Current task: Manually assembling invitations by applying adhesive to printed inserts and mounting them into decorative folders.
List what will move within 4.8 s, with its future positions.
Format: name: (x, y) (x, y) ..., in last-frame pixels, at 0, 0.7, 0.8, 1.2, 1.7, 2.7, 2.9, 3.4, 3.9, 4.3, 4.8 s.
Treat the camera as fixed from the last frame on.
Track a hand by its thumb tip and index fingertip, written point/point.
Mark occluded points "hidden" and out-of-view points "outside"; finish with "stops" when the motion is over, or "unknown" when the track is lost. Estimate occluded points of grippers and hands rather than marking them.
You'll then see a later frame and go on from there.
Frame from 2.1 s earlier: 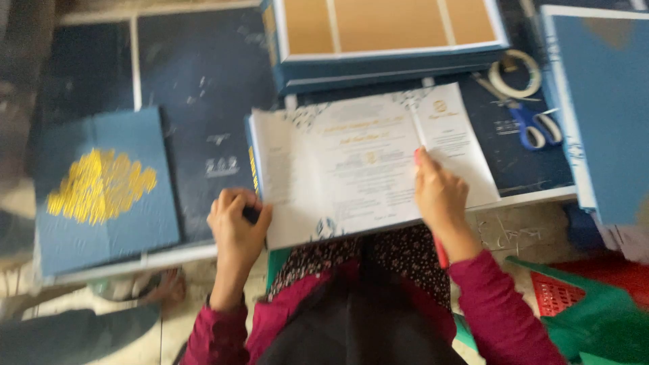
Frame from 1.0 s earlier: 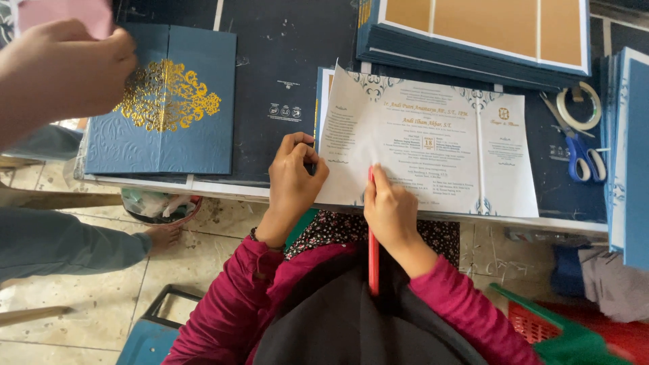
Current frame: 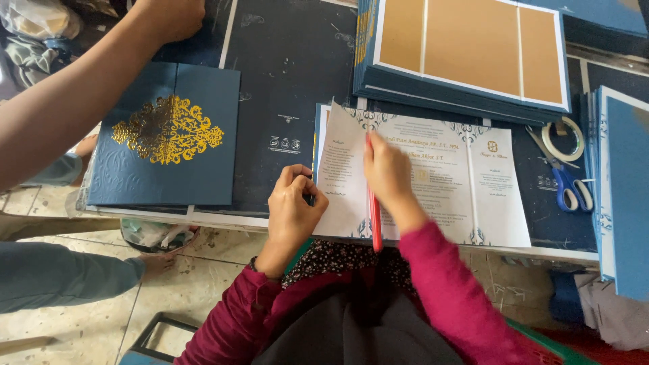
red stick-shaped creasing tool: (373, 198) (371, 288) (374, 293) (370, 293) (364, 214) (524, 241) (526, 251) (539, 184) (549, 264) (541, 218) (520, 169)
blue folder with mounted white insert: (421, 177) (421, 177) (423, 179) (421, 179) (421, 180) (413, 181) (405, 186) (405, 192) stops
left hand: (317, 196)/(312, 198) (316, 196)/(313, 199) (319, 196)/(312, 197) (317, 197)/(310, 198) (317, 196)/(307, 179) (326, 194)/(307, 158) (315, 197)/(299, 162) (302, 174)/(299, 163) (304, 176)/(302, 168) (298, 175)/(300, 169) (299, 178)/(302, 173)
right hand: (368, 148)/(366, 138) (370, 236)/(367, 221) (369, 247)/(371, 228) (365, 241)/(368, 221) (363, 168)/(367, 151) (517, 240)/(528, 220) (514, 251)/(519, 227) (506, 153)/(499, 143) (503, 253)/(497, 232) (498, 196)/(488, 184) (481, 147)/(473, 134)

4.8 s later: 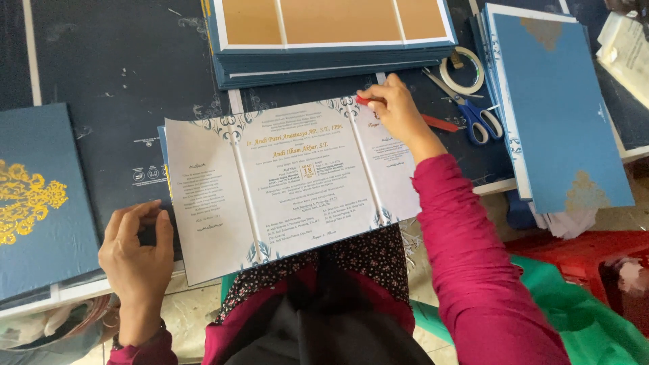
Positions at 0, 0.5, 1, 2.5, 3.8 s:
red stick-shaped creasing tool: (414, 116) (416, 171) (396, 221) (281, 198) (225, 171)
left hand: (158, 215)/(159, 208) (163, 212)/(160, 206) (165, 215)/(159, 209) (155, 230)/(142, 219) (123, 235)/(117, 219)
right hand: (371, 103)/(357, 92) (375, 169)/(355, 161) (357, 229)/(334, 226) (234, 205)/(212, 209) (179, 199)/(179, 208)

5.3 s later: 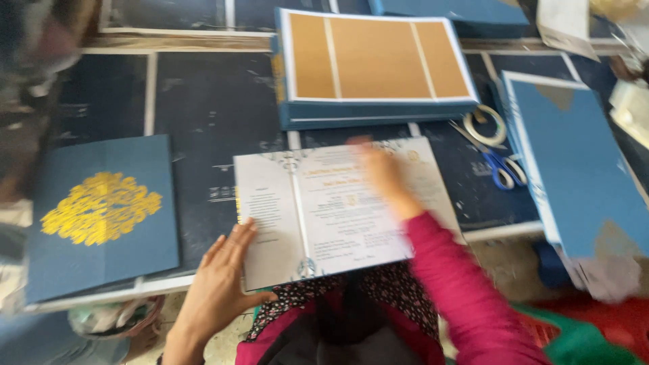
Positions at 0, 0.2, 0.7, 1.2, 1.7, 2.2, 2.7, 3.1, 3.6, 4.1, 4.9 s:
red stick-shaped creasing tool: (363, 144) (456, 184) (262, 144) (316, 193) (374, 246) (433, 236) (488, 239) (511, 263) (461, 163) (380, 232) (499, 278)
left hand: (278, 301)/(255, 227) (279, 290)/(259, 227) (276, 283)/(245, 208) (257, 283)/(266, 202) (297, 238)/(279, 188) (346, 233)/(330, 189) (350, 229)/(329, 190) (435, 290)/(455, 240) (417, 280)/(432, 236) (282, 221)/(254, 186) (288, 235)/(268, 185)
right hand: (360, 157)/(351, 147) (445, 146)/(445, 138) (266, 151)/(256, 135) (271, 280)/(258, 263) (369, 266)/(369, 231) (426, 243)/(438, 216) (483, 246)/(486, 223) (480, 244)/(471, 222) (437, 140)/(429, 131) (390, 247)/(362, 223) (494, 235)/(492, 245)

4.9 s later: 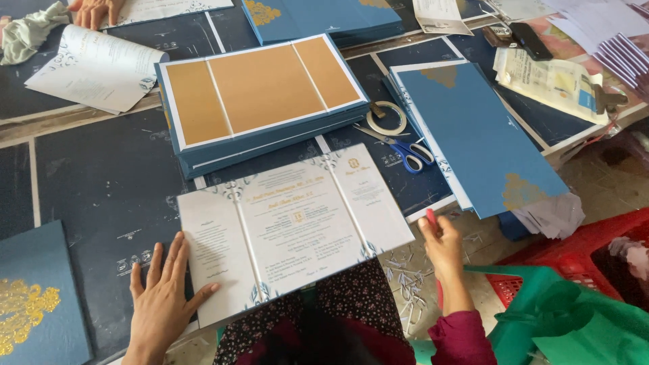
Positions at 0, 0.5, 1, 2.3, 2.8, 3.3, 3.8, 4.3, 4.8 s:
red stick-shaped creasing tool: (437, 259) (506, 239) (500, 238) (433, 244) (407, 214) (364, 162) (383, 195) (423, 253) (402, 264)
blue folder with mounted white insert: (296, 225) (342, 213) (482, 134) (460, 127) stops
blue folder with brown cardboard lining: (266, 86) (266, 86) (266, 86) (282, 163) (280, 228) (278, 228) stops
left hand: (218, 284)/(184, 239) (189, 267)/(177, 235) (238, 153)/(231, 140) (250, 226)/(243, 205) (290, 282)/(277, 262) (318, 275)/(289, 220) (315, 289)/(291, 221) (318, 283)/(293, 220) (271, 313)/(244, 245)
right hand: (421, 220)/(423, 229) (468, 238)/(466, 225) (511, 205)/(516, 221) (432, 234)/(421, 241) (378, 190)/(390, 196) (314, 152)/(317, 145) (331, 189)/(346, 195) (363, 245)/(375, 249) (343, 254)/(353, 255)

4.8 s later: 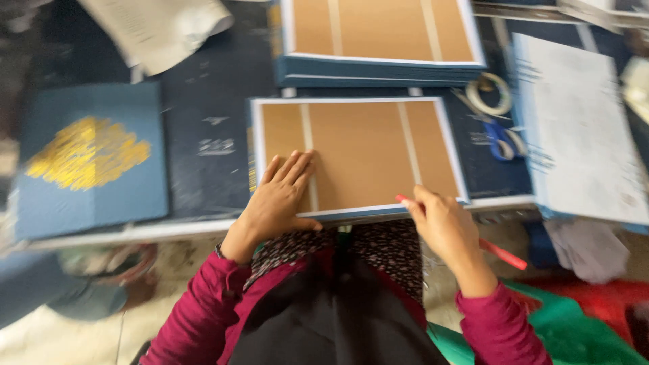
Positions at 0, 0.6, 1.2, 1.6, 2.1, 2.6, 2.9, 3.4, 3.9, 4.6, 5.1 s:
red stick-shaped creasing tool: (467, 235) (380, 226) (358, 122) (359, 126) (405, 191) (413, 189) (406, 187) (358, 208) (363, 247) (506, 226) (490, 223)
white printed invitation sheet: (157, 25) (157, 25) (157, 25) (157, 25) (157, 25) outside outside (354, 92) (433, 217) (377, 113) (374, 148)
left hand: (319, 235)/(313, 165) (313, 226)/(312, 167) (319, 233)/(313, 166) (319, 231)/(312, 164) (249, 61)/(245, 63) outside outside (298, 139)/(304, 167) (361, 181)/(358, 158) (237, 185)/(229, 189) (250, 210)/(246, 211)
right hand: (409, 206)/(416, 210) (319, 211)/(322, 214) (310, 101)/(315, 101) (306, 107)/(308, 109) (385, 161)/(386, 165) (415, 157)/(405, 161) (395, 160)/(387, 158) (340, 178)/(349, 177) (386, 160)/(389, 155) (489, 186)/(496, 185) (473, 195)/(479, 194)

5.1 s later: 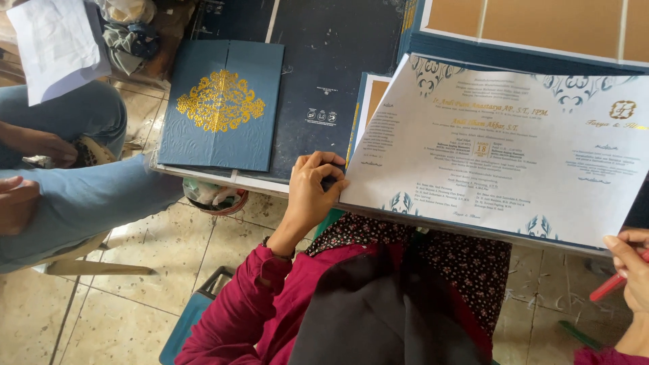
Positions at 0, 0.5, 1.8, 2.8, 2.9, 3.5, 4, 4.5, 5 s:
red stick-shaped creasing tool: (624, 276) (637, 261) (634, 254) (624, 252) (624, 253) (613, 250) outside (625, 271) (622, 275)
white printed invitation sheet: (492, 150) (490, 152) (464, 158) (470, 158) (469, 159) (463, 152) (503, 158) (478, 154) (481, 158)
left hand: (345, 183)/(342, 183) (343, 182)/(343, 183) (345, 186)/(339, 166) (599, 175)/(605, 120) (596, 175)/(604, 120) (591, 177)/(608, 118) (444, 131)/(431, 75) (359, 203)/(361, 136) (359, 208)/(362, 162)
right hand: (609, 235)/(619, 236) (599, 242)/(615, 239) (596, 238)/(600, 238) (587, 238)/(596, 227) (587, 239)/(597, 227) (585, 239)/(597, 228) (617, 257)/(625, 256) (605, 240)/(614, 236) (603, 241)/(610, 241)

